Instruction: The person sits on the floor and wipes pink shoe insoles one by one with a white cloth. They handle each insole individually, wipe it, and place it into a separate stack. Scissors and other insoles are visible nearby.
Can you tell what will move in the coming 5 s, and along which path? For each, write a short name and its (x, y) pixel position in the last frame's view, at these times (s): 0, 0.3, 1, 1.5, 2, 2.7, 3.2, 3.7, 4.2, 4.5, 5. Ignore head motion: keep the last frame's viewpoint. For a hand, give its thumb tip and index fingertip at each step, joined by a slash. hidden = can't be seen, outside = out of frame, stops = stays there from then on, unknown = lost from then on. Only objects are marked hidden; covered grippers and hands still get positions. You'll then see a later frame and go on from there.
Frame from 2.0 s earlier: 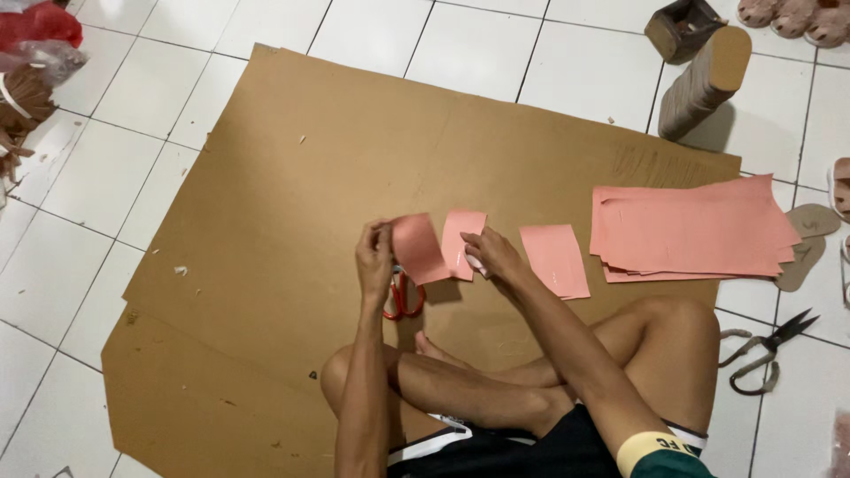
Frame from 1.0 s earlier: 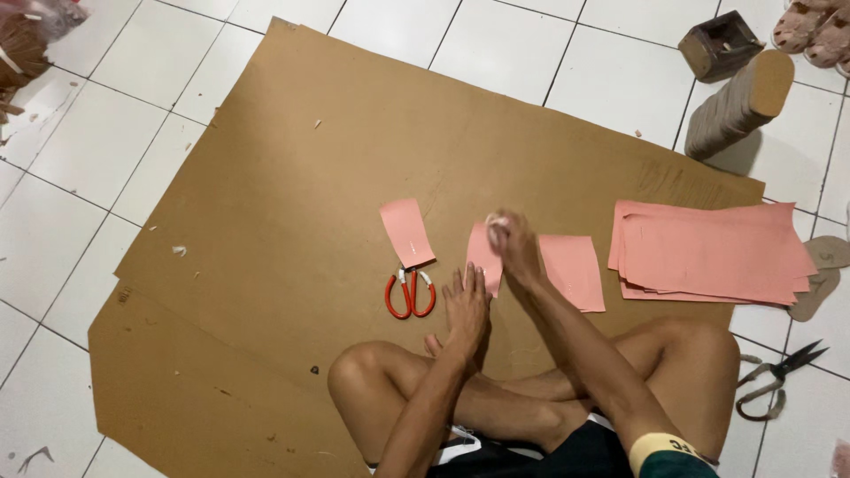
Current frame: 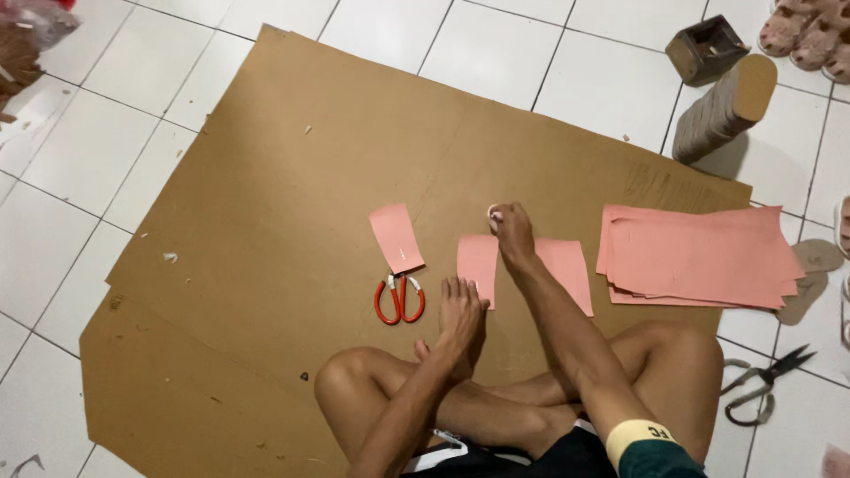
white wiping cloth: (494, 216) (508, 241) (484, 279) (521, 331) (580, 293) (544, 278) (533, 259) (546, 264) (540, 282) (556, 312) (530, 275)
small pink insole piece: (477, 270) (477, 270) (481, 266) (445, 251) (411, 247) stops
small pink insole piece: (564, 274) (564, 274) (564, 274) (564, 274) (564, 274) (564, 274) (564, 274) (564, 274) (564, 274) (552, 265) (528, 247)
left hand: (489, 294)/(471, 272) (475, 249)/(467, 230) (467, 242)/(461, 240) (430, 218)/(429, 211) (538, 252)/(530, 222) (551, 304)/(526, 276) (552, 308)/(539, 276) (549, 311)/(523, 273) (531, 257)/(531, 242) (515, 237)/(517, 225) (518, 264)/(513, 227)
right hand: (491, 216)/(488, 217) (510, 235)/(508, 224) (491, 283)/(482, 279) (517, 326)/(512, 324) (580, 289)/(580, 281) (542, 281)/(542, 265) (530, 264)/(530, 253) (548, 266)/(543, 253) (544, 283)/(539, 273) (556, 308)/(554, 298) (536, 267)/(529, 258)

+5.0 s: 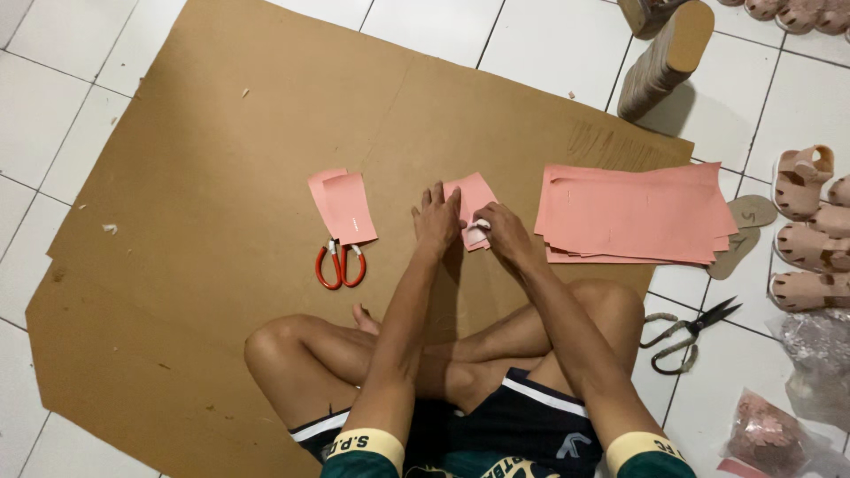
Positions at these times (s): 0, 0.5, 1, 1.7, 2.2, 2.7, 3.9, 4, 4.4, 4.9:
white wiping cloth: (475, 235) (467, 234) (504, 239) (500, 242) (489, 237) (472, 203) (497, 241) (479, 246) (496, 244) (509, 277)
small pink insole piece: (473, 206) (473, 206) (480, 212) (383, 194) (376, 208) stops
left hand: (466, 225)/(460, 186) (460, 217)/(462, 183) (484, 217)/(449, 199) (366, 197)/(343, 171) (491, 261)/(484, 238) (492, 264)/(486, 239) (472, 220)/(478, 192) (471, 219)/(478, 193) (472, 214)/(479, 193) (475, 202)/(475, 176)
right hand: (482, 226)/(474, 217) (475, 232)/(462, 220) (496, 231)/(498, 221) (491, 229)/(496, 218) (491, 229)/(494, 224) (474, 191)/(474, 184) (501, 237)/(494, 231) (491, 242)/(483, 244) (497, 239)/(494, 230) (508, 272)/(505, 270)

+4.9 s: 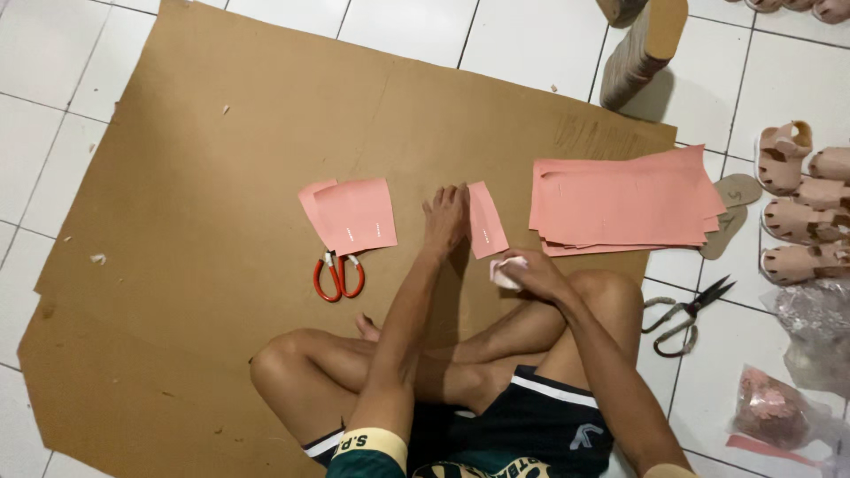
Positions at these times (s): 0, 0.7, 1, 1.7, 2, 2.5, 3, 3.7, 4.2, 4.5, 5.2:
white wiping cloth: (506, 272) (400, 229) (403, 232) (522, 251) (629, 252) (624, 257) (565, 230) (484, 218) (506, 210) (575, 156) (619, 157)
small pink insole piece: (368, 214) (346, 209) (379, 218) (421, 180) stops
small pink insole piece: (485, 220) (375, 209) (376, 214) (419, 176) stops
large pink insole sheet: (626, 200) (626, 200) (626, 200) (626, 200) (627, 203) (628, 204) (533, 210) stops
stack of large pink sheets: (623, 206) (623, 206) (623, 206) (623, 206) (625, 209) (628, 210) (534, 216) stops
left hand: (467, 200)/(465, 175) (348, 209)/(343, 204) (374, 207)/(371, 210) (448, 196)/(436, 181) (551, 203)/(537, 171) (567, 203)/(552, 174) (481, 248)/(457, 222) (500, 266)/(477, 232) (499, 270)/(476, 234) (501, 268)/(476, 233) (499, 263)/(477, 229)
right hand: (505, 267)/(502, 265) (386, 211)/(396, 219) (390, 214)/(393, 215) (520, 237)/(519, 237) (635, 237)/(636, 230) (631, 236)/(630, 233) (562, 229)/(563, 220) (491, 211)/(492, 205) (504, 208)/(509, 189) (573, 164)/(578, 160) (614, 166)/(619, 164)

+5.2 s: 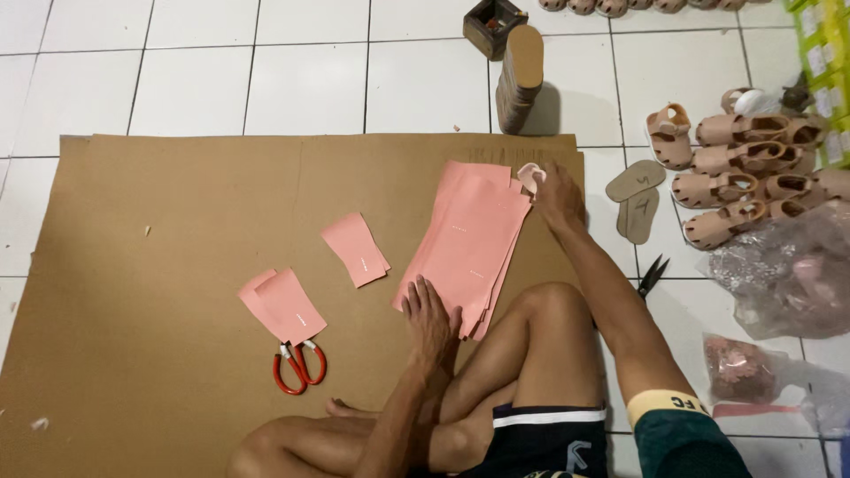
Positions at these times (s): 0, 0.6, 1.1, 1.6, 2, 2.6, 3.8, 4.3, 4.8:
white wiping cloth: (531, 178) (483, 264) (469, 310) (472, 338) (445, 329) (448, 336) (426, 269) (428, 310) (446, 330)
left hand: (455, 305)/(425, 279) (466, 249)/(482, 229) (465, 247)/(481, 231) (459, 243)/(476, 227) (431, 258)/(445, 239) (415, 255)/(414, 239) (416, 303)/(405, 285) (410, 303)/(405, 294) (398, 297)/(398, 297)
right hand: (530, 187)/(534, 184) (485, 265)/(481, 257) (483, 308)/(470, 305) (475, 318)/(467, 318) (451, 318)/(443, 315) (450, 325)/(444, 317) (429, 261)/(426, 255) (443, 303)/(431, 296) (455, 324)/(441, 319)

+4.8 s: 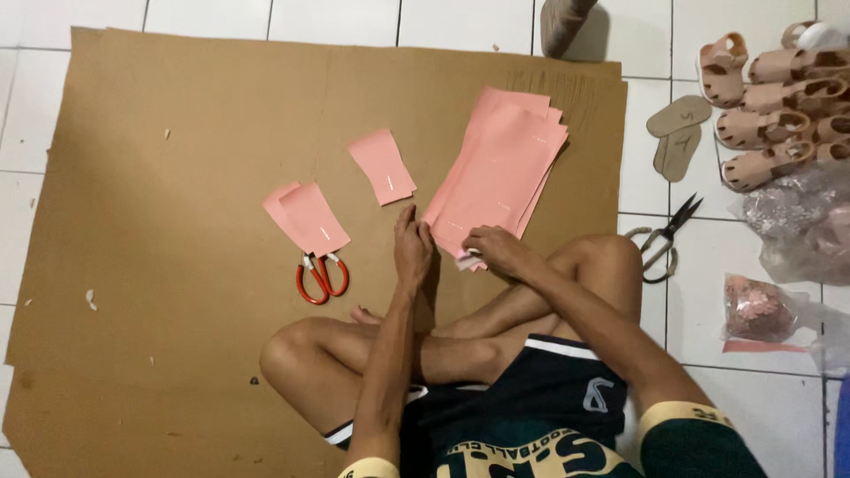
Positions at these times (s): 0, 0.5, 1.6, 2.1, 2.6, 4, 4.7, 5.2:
white wiping cloth: (469, 259) (543, 213) (574, 204) (521, 173) (540, 137) outside (476, 244) (494, 245)
large pink insole sheet: (498, 178) (498, 178) (499, 182) (499, 187) (499, 187) (800, 97) (380, 161) (244, 179)
left hand: (424, 222)/(422, 224) (462, 244)/(447, 239) (488, 244)/(476, 219) (499, 236)/(471, 200) (499, 246)/(468, 208) (497, 240)/(476, 206) (315, 178)/(331, 197) (242, 209)/(241, 195)
right hand: (478, 253)/(464, 248) (544, 204)/(550, 199) (565, 176)/(562, 185) (526, 170)/(532, 166) (544, 131)/(551, 129) (808, 110)/(801, 98) (460, 233)/(447, 239) (478, 232)/(472, 240)

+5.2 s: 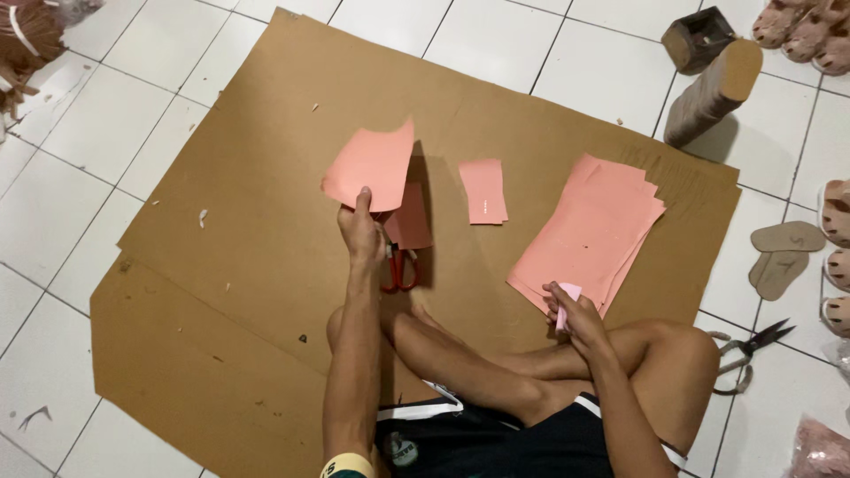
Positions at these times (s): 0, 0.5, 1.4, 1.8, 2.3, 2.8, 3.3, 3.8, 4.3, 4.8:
white wiping cloth: (566, 303) (583, 304) (585, 271) (583, 266) (550, 311) (571, 275) (558, 275) (525, 271) (569, 227) (599, 189)
large pink insole sheet: (372, 167) (452, 142) (464, 158) stops
left hand: (363, 190)/(365, 179) (428, 184)/(434, 184) (556, 304)/(547, 257) (558, 313)/(548, 256) (555, 320)/(539, 248) (540, 299)/(531, 248) (542, 303)/(519, 257) (530, 298)/(503, 258) (536, 308)/(527, 272) (544, 298)/(531, 265)
right hand: (555, 284)/(544, 290) (600, 284)/(582, 281) (583, 269)/(580, 262) (578, 277)/(571, 266) (558, 296)/(548, 288) (563, 288)/(564, 279) (554, 277)/(557, 269) (532, 270)/(523, 265) (574, 230)/(572, 225) (608, 190)/(607, 185)

